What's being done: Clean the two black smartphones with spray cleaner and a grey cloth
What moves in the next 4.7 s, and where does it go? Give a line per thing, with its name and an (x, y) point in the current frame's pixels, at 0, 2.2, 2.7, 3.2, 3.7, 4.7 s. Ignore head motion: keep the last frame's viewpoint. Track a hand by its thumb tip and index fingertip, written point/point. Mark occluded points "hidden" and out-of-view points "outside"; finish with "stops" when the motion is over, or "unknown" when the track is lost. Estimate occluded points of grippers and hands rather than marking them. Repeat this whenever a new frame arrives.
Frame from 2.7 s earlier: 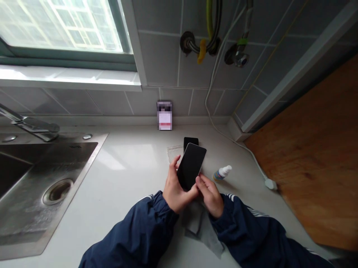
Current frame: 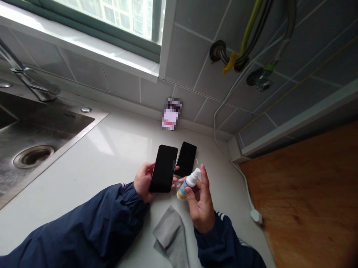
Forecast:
small spray bottle with white nozzle: (189, 184) (186, 190) (188, 187) (185, 190) (183, 194) (201, 187)
left hand: (158, 161)/(173, 163) (165, 165)/(176, 169) (164, 165)/(176, 169) (165, 165)/(177, 166) (164, 164)/(176, 166) (157, 161)/(175, 163)
right hand: (189, 187)/(201, 166) (177, 191)/(182, 175) (178, 189)/(183, 172) unknown

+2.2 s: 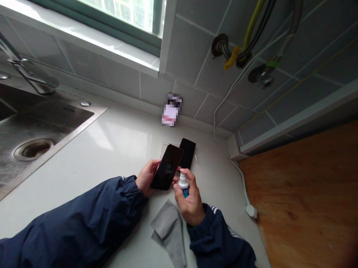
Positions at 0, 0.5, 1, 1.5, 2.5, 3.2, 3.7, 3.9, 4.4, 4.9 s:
small spray bottle with white nozzle: (184, 185) (185, 182) (183, 185) (181, 188) (199, 182) stops
left hand: (164, 160)/(175, 164) (163, 160)/(175, 164) (164, 160)/(176, 162) (162, 160)/(175, 162) (156, 156)/(173, 158) stops

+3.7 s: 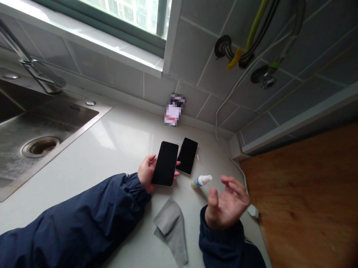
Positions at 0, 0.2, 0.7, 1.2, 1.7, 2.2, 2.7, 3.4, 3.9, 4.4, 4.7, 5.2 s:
black smartphone with rounded corners: (166, 164) (165, 163) (165, 164) (165, 164) (165, 163) (165, 164) (165, 164) (165, 164) (165, 164) (166, 164) (166, 164) (167, 156)
grey cleaning cloth: (172, 227) (172, 227) (172, 227) (172, 227) (172, 227) (166, 222) (165, 223) (166, 224) (173, 201) (176, 193) (168, 199) (159, 170)
right hand: (213, 189)/(227, 185) (185, 207)/(186, 211) (165, 215)/(178, 206) (165, 212)/(177, 205) (161, 222)/(169, 218) (165, 231)/(168, 226) (168, 232)/(168, 228) (169, 231)/(168, 229) (186, 192)/(186, 195) (195, 185)/(194, 190) (183, 190)/(183, 194) (163, 184)/(157, 170)

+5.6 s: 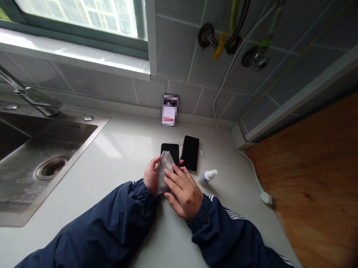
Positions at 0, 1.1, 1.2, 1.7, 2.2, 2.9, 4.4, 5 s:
black smartphone with rounded corners: (170, 158) (171, 159) (171, 159) (165, 158) (167, 159) (166, 179) (165, 185) (171, 162)
grey cleaning cloth: (165, 172) (169, 176) (168, 176) (163, 177) (166, 172) (173, 167) (175, 170) (168, 173)
left hand: (162, 157)/(177, 157) (161, 158)/(176, 155) (161, 157)/(175, 155) (154, 159)/(168, 156) (155, 157)/(173, 158) (160, 157)/(180, 159) (161, 156)/(184, 161) (151, 152)/(176, 159)
right hand: (168, 193)/(163, 178) (188, 176)/(177, 173) (188, 177)/(178, 177) (187, 178)/(176, 166) (162, 203)/(157, 185) (167, 189)/(169, 166) (168, 187)/(172, 163) (149, 224)/(151, 187)

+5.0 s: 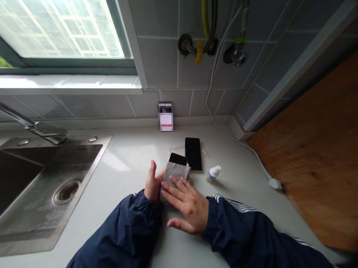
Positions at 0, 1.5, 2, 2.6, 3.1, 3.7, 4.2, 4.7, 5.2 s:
black smartphone with rounded corners: (176, 166) (175, 187) (177, 167) (173, 165) (176, 185) (179, 167) (173, 165) (179, 169) (176, 183)
grey cleaning cloth: (175, 176) (182, 174) (177, 177) (173, 182) (183, 172) (179, 178) (173, 183) (178, 179) (182, 174)
left hand: (155, 160)/(180, 162) (166, 167)/(182, 160) (155, 163)/(179, 160) (149, 161)/(178, 160) (163, 169)/(183, 166) (156, 166)/(180, 164) (148, 162)/(178, 161) (158, 164)/(179, 164) (164, 170)/(184, 167)
right hand: (166, 228)/(161, 192) (179, 189)/(182, 166) (169, 211)/(167, 180) (167, 227)/(160, 195) (173, 199)/(174, 173) (169, 211)/(166, 182) (167, 229)/(160, 197) (171, 204)/(169, 179) (178, 192)/(182, 168)

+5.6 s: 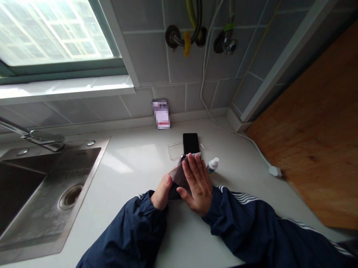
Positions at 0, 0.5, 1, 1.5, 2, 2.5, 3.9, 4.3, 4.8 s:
black smartphone with rounded corners: (177, 185) (177, 186) (176, 187) (177, 163) (172, 162) (173, 163) (177, 185) (177, 186) (178, 161)
grey cleaning cloth: (181, 173) (180, 173) (180, 170) (175, 179) (174, 179) (176, 178) (186, 166) (186, 166) (179, 174)
left hand: (170, 175)/(185, 163) (175, 179)/(184, 165) (164, 171)/(180, 168) (153, 161)/(180, 164) (149, 161)/(183, 162) (148, 160)/(181, 160) (172, 172)/(185, 162) (169, 172)/(183, 162) (155, 163)/(184, 163)
right hand: (179, 188)/(185, 163) (176, 195)/(181, 168) (173, 203)/(169, 176) (170, 219)/(161, 189) (171, 231)/(159, 197) (171, 230)/(158, 199) (179, 187)/(178, 163) (179, 186)/(178, 163) (170, 214)/(164, 183)

